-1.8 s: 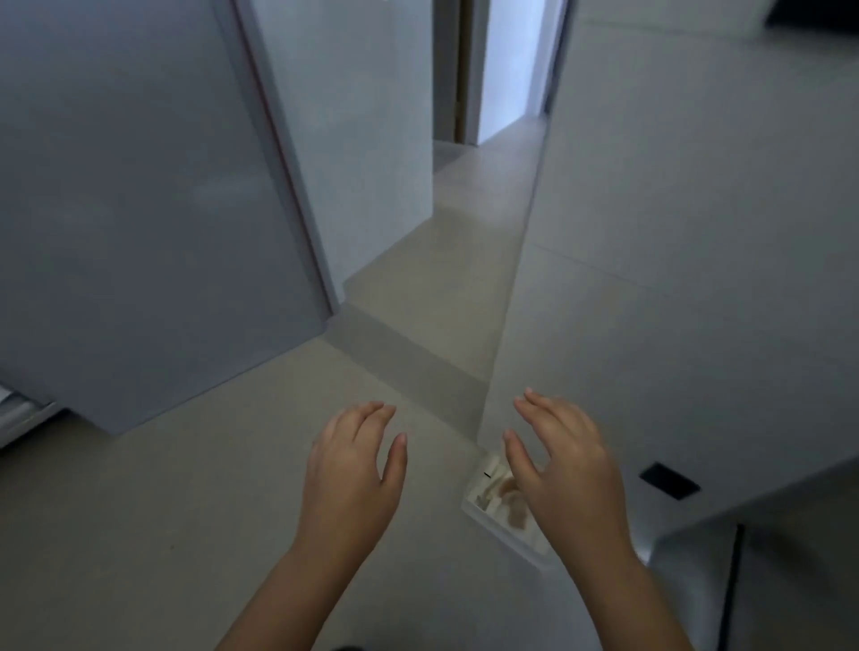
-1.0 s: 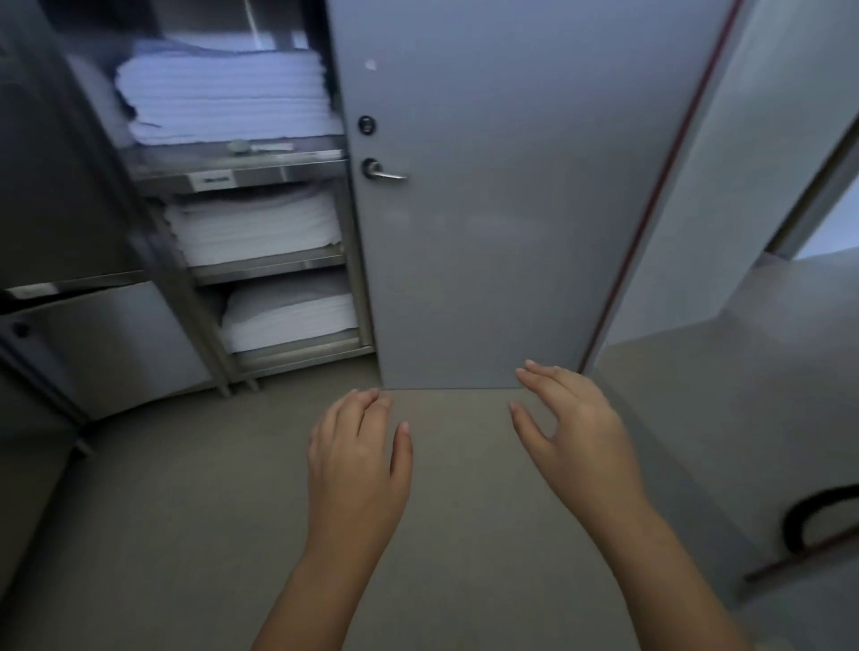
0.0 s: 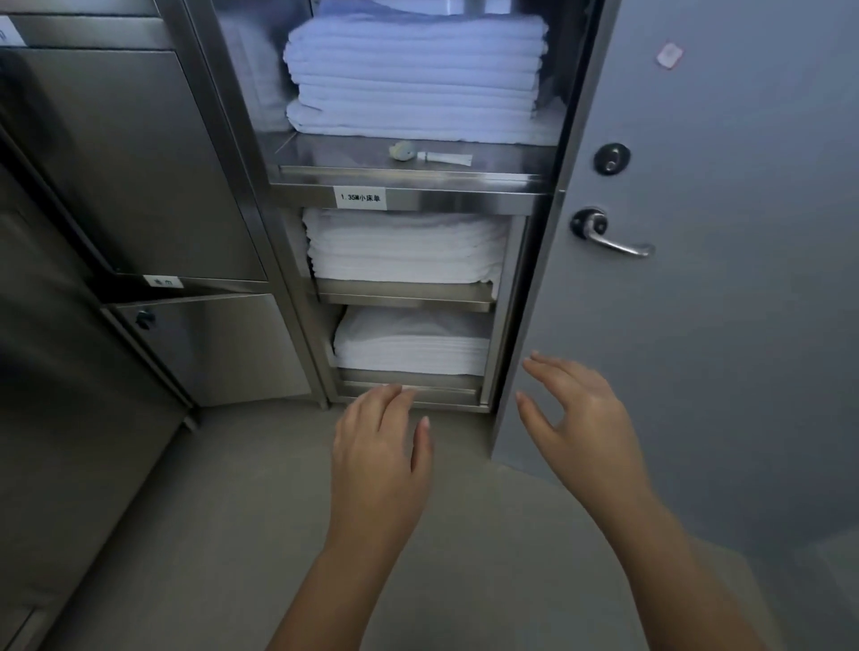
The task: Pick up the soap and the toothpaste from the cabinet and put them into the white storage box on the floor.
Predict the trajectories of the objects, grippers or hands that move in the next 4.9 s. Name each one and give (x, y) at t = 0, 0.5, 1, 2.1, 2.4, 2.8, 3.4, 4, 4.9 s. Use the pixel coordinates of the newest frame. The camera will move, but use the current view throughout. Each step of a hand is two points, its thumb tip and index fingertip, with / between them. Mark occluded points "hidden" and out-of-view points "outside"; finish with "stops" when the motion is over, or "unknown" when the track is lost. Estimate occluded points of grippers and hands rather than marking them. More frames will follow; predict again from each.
round pastel cake-shaped soap: (401, 152) (401, 152) (401, 152) (404, 151) (404, 145) (405, 151) (442, 220) (676, 551) hidden
white and blue toothpaste tube: (446, 158) (446, 158) (446, 158) (441, 160) (444, 160) (449, 161) (477, 234) outside hidden
left hand: (419, 418)/(409, 396) (340, 256)/(343, 252) (359, 193)/(362, 192) (409, 157)/(402, 143) (409, 155)/(404, 135) (408, 167)/(406, 139) (439, 233)/(450, 209) (652, 577)/(708, 548) unknown
right hand: (523, 399)/(526, 366) (410, 245)/(415, 227) (415, 197)/(420, 182) (448, 166)/(448, 157) (447, 169)/(449, 162) (449, 170)/(453, 165) (474, 252)/(479, 247) outside unknown

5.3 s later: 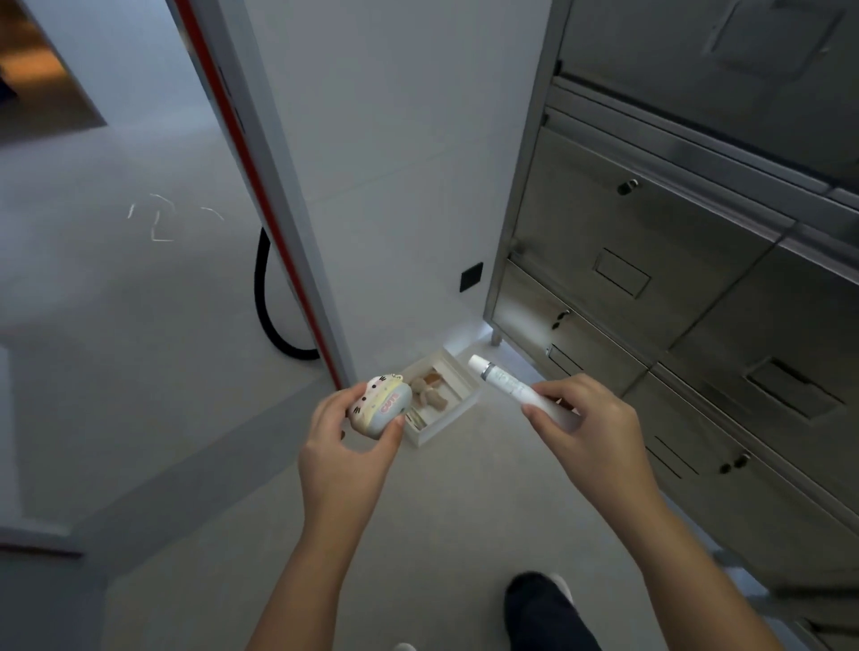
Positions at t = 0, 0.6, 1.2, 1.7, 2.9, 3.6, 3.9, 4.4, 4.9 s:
round pastel cake-shaped soap: (380, 405) (447, 291) (390, 342) (388, 385) (411, 405) (434, 394) (440, 397) (438, 408) (440, 414)
white and blue toothpaste tube: (518, 389) (507, 263) (433, 349) (415, 393) (418, 417) stops
left hand: (397, 418)/(374, 384) (454, 305)/(431, 292) (398, 351)/(382, 342) (395, 392)/(380, 383) (418, 412)/(405, 401) (440, 401)/(429, 389) (424, 405)/(409, 397) (407, 417)/(396, 408) (406, 418)/(396, 408)
right hand: (525, 405)/(529, 391) (516, 271)/(512, 262) (439, 351)/(439, 349) (418, 393)/(420, 394) (421, 401)/(415, 394) (436, 397)/(432, 393) (443, 401)/(440, 394) (442, 411)/(440, 404) (448, 413)/(442, 411)

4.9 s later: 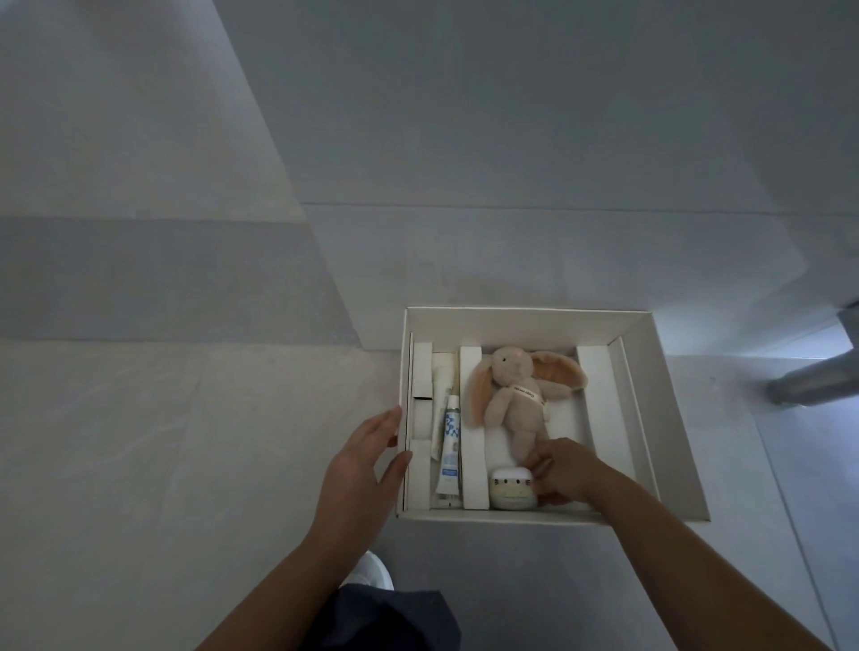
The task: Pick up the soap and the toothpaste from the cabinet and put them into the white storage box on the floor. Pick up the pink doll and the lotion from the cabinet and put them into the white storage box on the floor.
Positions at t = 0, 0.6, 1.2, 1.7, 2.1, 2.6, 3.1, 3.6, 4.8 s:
left hand: (406, 443)/(398, 394) (407, 442)/(397, 424) (491, 353)/(471, 335) unknown
right hand: (536, 493)/(524, 477) (548, 444)/(545, 440) (669, 416)/(678, 387) unknown

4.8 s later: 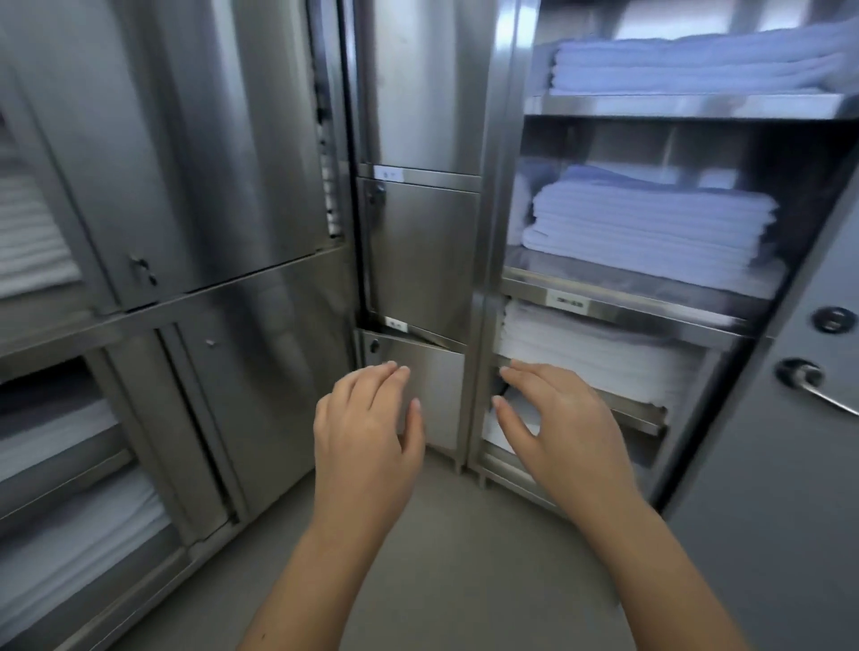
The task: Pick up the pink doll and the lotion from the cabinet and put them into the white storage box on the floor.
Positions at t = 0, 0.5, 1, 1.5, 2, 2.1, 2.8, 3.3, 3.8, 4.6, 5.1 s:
left hand: (411, 398)/(404, 372) (157, 332)/(155, 313) outside outside outside outside outside outside outside outside outside
right hand: (502, 397)/(502, 377) (254, 318)/(262, 300) outside outside outside outside outside outside outside outside outside

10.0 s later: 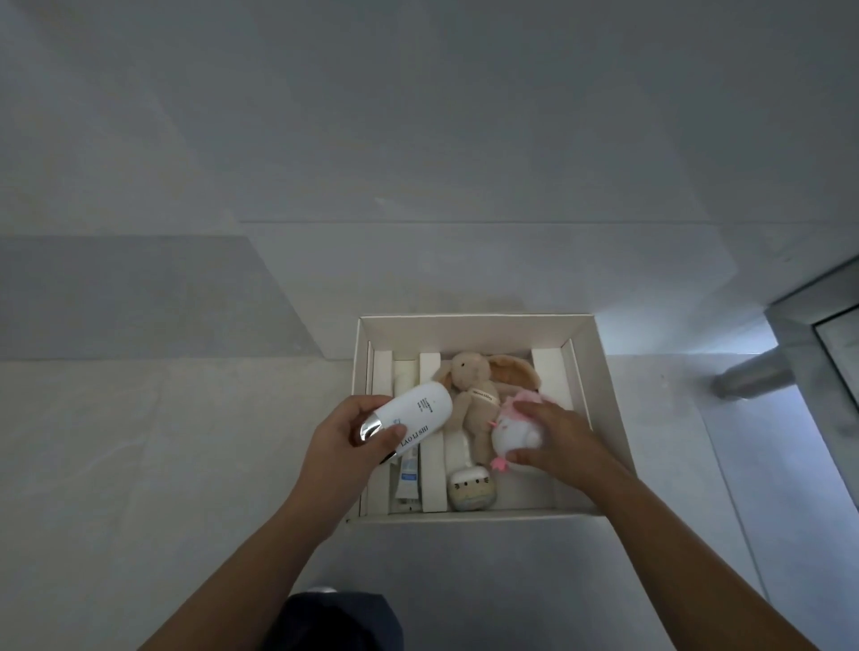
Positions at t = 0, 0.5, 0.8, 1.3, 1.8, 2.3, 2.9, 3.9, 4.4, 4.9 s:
round pastel cake-shaped soap: (471, 489) (471, 489) (471, 489) (471, 489) (471, 489) (471, 489) (471, 489) (471, 489) (471, 489) (446, 514)
white and blue toothpaste tube: (408, 470) (408, 470) (408, 470) (408, 470) (408, 470) (408, 470) (408, 470) (408, 470) (408, 470) (380, 479)
pink and white plush chick doll: (521, 430) (543, 455) (554, 472) (554, 472) (554, 472) (554, 472) (554, 472) (554, 472) (554, 472) (528, 500)
white lotion bottle with silver cap: (405, 420) (436, 465) (473, 491) (528, 512) (545, 507) (549, 512) (555, 549) (555, 549) (555, 549) (534, 557)
white storage box: (486, 417) (486, 417) (486, 417) (486, 417) (486, 417) (486, 417) (486, 417) (460, 424) (454, 426) (450, 421)
left hand: (402, 424)/(396, 402) (420, 452)/(414, 429) (445, 472)/(440, 445) (459, 474)/(460, 439) (435, 464)/(436, 436) (434, 463)/(435, 436) (375, 428)/(372, 399) (329, 448)/(331, 405) (333, 456)/(324, 405) (313, 456)/(307, 400)
right hand: (502, 458)/(510, 399) (513, 444)/(515, 390) (491, 462)/(486, 422) (532, 475)/(530, 457) (553, 483)/(548, 464) (556, 485)/(545, 477) (580, 431)/(575, 414) (594, 439)/(590, 406) (571, 452)/(579, 401) (585, 446)/(579, 396)

